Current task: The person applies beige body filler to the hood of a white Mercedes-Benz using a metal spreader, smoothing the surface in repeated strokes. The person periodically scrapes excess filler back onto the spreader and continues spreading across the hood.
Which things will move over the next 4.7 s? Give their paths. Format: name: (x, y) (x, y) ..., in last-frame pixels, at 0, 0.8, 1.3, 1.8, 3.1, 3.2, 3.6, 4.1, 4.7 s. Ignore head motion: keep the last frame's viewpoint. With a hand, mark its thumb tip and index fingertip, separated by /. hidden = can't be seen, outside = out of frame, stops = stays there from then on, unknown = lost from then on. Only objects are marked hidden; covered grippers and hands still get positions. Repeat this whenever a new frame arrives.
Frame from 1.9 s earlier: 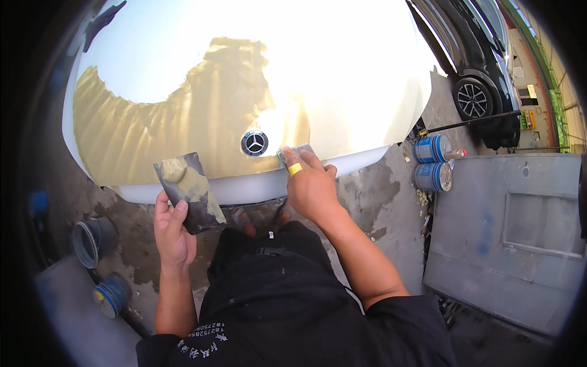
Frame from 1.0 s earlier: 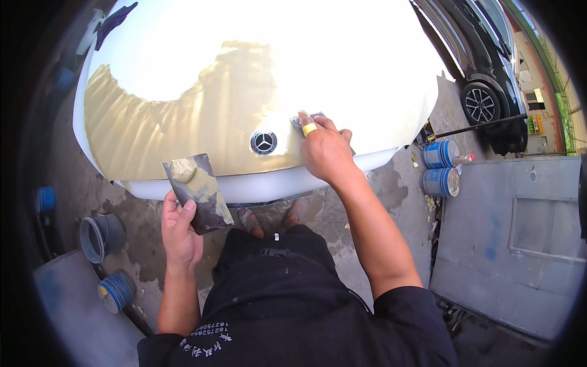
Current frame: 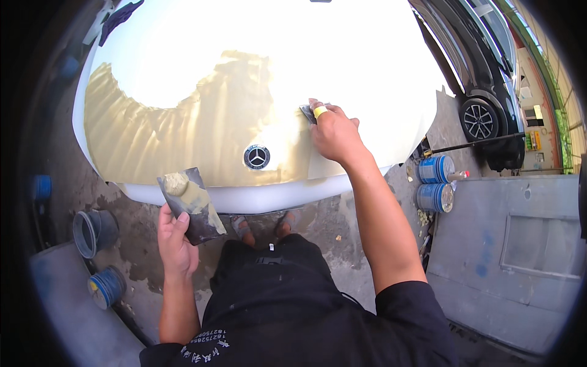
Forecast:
metal palette plate with filler blob: (192, 206) (196, 201) (203, 194) (208, 192) (203, 194) (203, 191) (221, 181) (211, 190) (260, 172)
metal filler spreader: (310, 114) (324, 113) (310, 147) (310, 186) (300, 175) (300, 189) (334, 171) (294, 196) (300, 184)
left hand: (184, 215)/(181, 194) (188, 211)/(184, 191) (194, 204)/(191, 183) (199, 201)/(197, 180) (197, 207)/(191, 182) (196, 203)/(191, 178) (213, 193)/(209, 168) (204, 201)/(199, 176) (252, 183)/(246, 159)
right hand: (324, 130)/(318, 106) (335, 130)/(325, 106) (319, 168)/(309, 140) (309, 208)/(306, 183) (299, 195)/(296, 169) (296, 209)/(293, 184) (324, 189)/(331, 162) (286, 213)/(281, 186) (298, 211)/(292, 179)

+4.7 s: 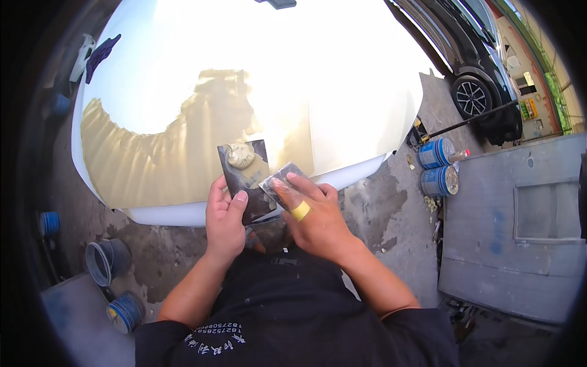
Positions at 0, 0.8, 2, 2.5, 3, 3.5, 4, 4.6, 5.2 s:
metal palette plate with filler blob: (248, 180) (233, 209) (228, 202) (227, 207) (246, 200) (266, 192) (233, 200) (222, 201) (221, 200)
metal filler spreader: (286, 186) (309, 106) (321, 183) (314, 186) (334, 181) (308, 220) (324, 98) (310, 180) (319, 180)
left hand: (241, 192)/(234, 170) (232, 222)/(218, 204) (223, 214)/(215, 191) (221, 218)/(214, 196) unknown
right hand: (289, 212)/(276, 182) (329, 115)/(313, 99) (323, 202)/(317, 178) (312, 206)/(308, 183) (331, 200)/(328, 177) (309, 243)/(312, 206) (332, 113)/(327, 89) (309, 199)/(304, 174) (313, 194)/(326, 170)

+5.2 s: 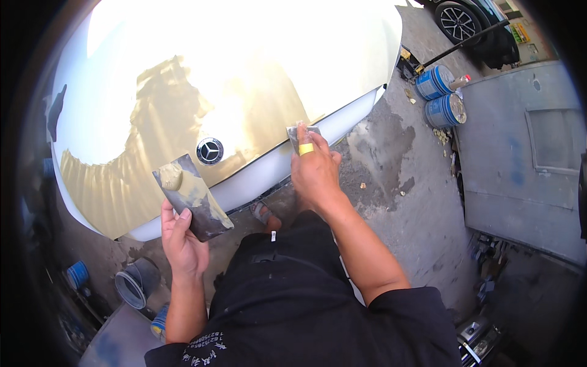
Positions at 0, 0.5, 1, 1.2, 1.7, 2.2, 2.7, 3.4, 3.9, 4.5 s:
metal palette plate with filler blob: (193, 197) (193, 192) (218, 174) (201, 170) (180, 186) (192, 181) (238, 155) (308, 130) (264, 122) (244, 178)
metal filler spreader: (301, 138) (331, 122) (276, 210) (296, 176) (278, 156) (331, 125) (297, 201) (382, 114) (349, 88) (280, 51)
left hand: (185, 212)/(179, 188) (184, 206)/(179, 180) (209, 188)/(206, 159) (192, 184)/(188, 154) (175, 200)/(166, 172) (184, 195)/(178, 162) (230, 173)/(221, 144) (311, 149)/(290, 127) (275, 153)/(251, 127) (245, 194)/(229, 175)
right hand: (298, 156)/(305, 125) (322, 139)/(336, 112) (272, 232)/(275, 193) (284, 189)/(301, 164) (264, 163)/(290, 146) (319, 134)/(339, 118) (302, 214)/(304, 174) (387, 148)/(382, 114) (357, 111)/(343, 79) (300, 57)/(280, 45)

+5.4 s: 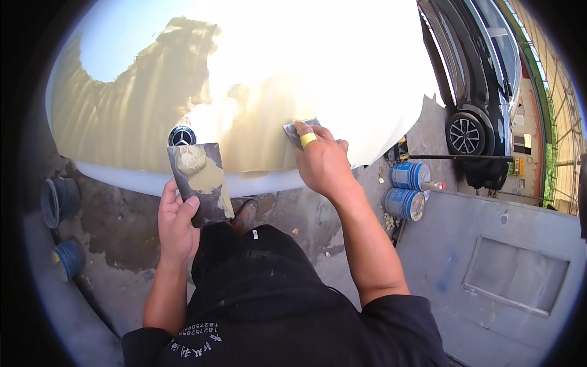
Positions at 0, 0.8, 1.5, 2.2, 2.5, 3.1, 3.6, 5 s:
metal palette plate with filler blob: (200, 183) (203, 185) (194, 173) (187, 169) (188, 170) (188, 172) (198, 172) (181, 156)
metal filler spreader: (299, 132) (296, 181) (319, 84) (289, 180) (321, 147) (309, 151) (315, 181) (307, 98)
left hand: (194, 199)/(189, 170) (197, 200)/(193, 170) (185, 192)/(181, 158) (179, 187)/(176, 156) (181, 188)/(177, 155) (180, 188)/(177, 160) (189, 188)/(186, 155) (173, 172)/(172, 143)
right hand: (305, 153)/(302, 124) (289, 202)/(293, 176) (317, 105)/(323, 78) (286, 200)/(285, 175) (310, 168)/(319, 139) (313, 171)/(312, 141) (311, 199)/(314, 171) (313, 117)/(315, 89)

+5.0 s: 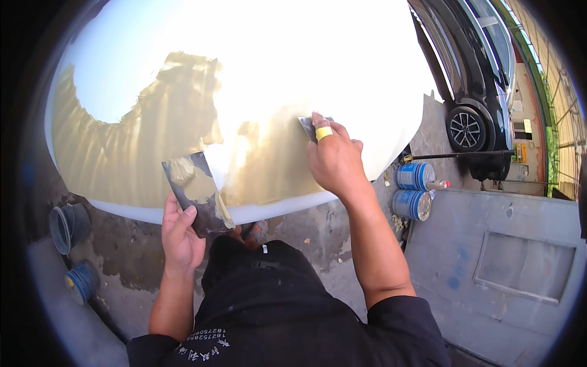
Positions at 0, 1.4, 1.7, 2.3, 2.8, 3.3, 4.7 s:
metal palette plate with filler blob: (197, 194) (201, 177) (204, 175) (233, 186) (309, 217) (328, 231) (381, 249)
metal filler spreader: (311, 127) (317, 137) (311, 105) (322, 197) (341, 251) (370, 247) (445, 251)
left hand: (192, 210)/(187, 181) (193, 191)/(192, 162) (194, 190)/(195, 162) (224, 200)/(222, 168) (305, 233)/(298, 202) (328, 249)/(316, 223) (374, 259)/(378, 234)
right hand: (319, 145)/(318, 116) (325, 144)/(325, 118) (328, 122)/(321, 99) (321, 218)/(318, 193) (342, 263)/(350, 240) (381, 247)/(386, 219) (435, 257)/(462, 249)

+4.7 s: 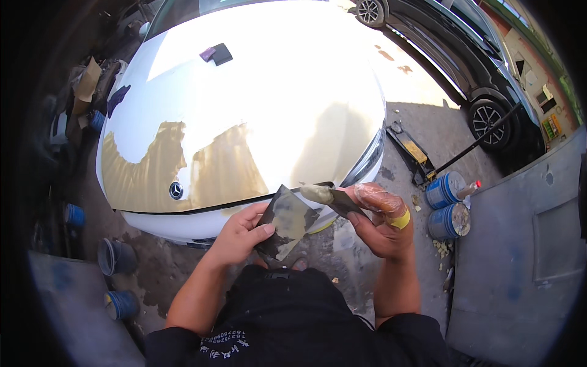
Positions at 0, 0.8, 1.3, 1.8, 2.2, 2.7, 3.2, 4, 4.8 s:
metal palette plate with filler blob: (286, 223) (273, 208) (277, 207) (301, 207) (359, 220) (394, 224) (402, 218) (410, 216) (410, 205)
metal filler spreader: (336, 201) (320, 192) (320, 220) (319, 219) (372, 235) (406, 238) (415, 228) (423, 225) (424, 213)
left hand: (272, 229)/(281, 208) (264, 217)/(265, 196) (270, 213)/(268, 198) (291, 209)/(295, 195) (307, 198)/(307, 168) (331, 205)/(340, 181) (348, 163)/(354, 143) (351, 151)/(358, 131) (324, 118)/(318, 96)
right hand: (344, 219)/(353, 187) (325, 213)/(325, 182) (327, 226)/(344, 201) (312, 232)/(338, 215) (361, 241)/(383, 233) (396, 243)/(412, 237) (407, 235)/(421, 229) (416, 232)/(428, 228) (417, 222)/(428, 213)

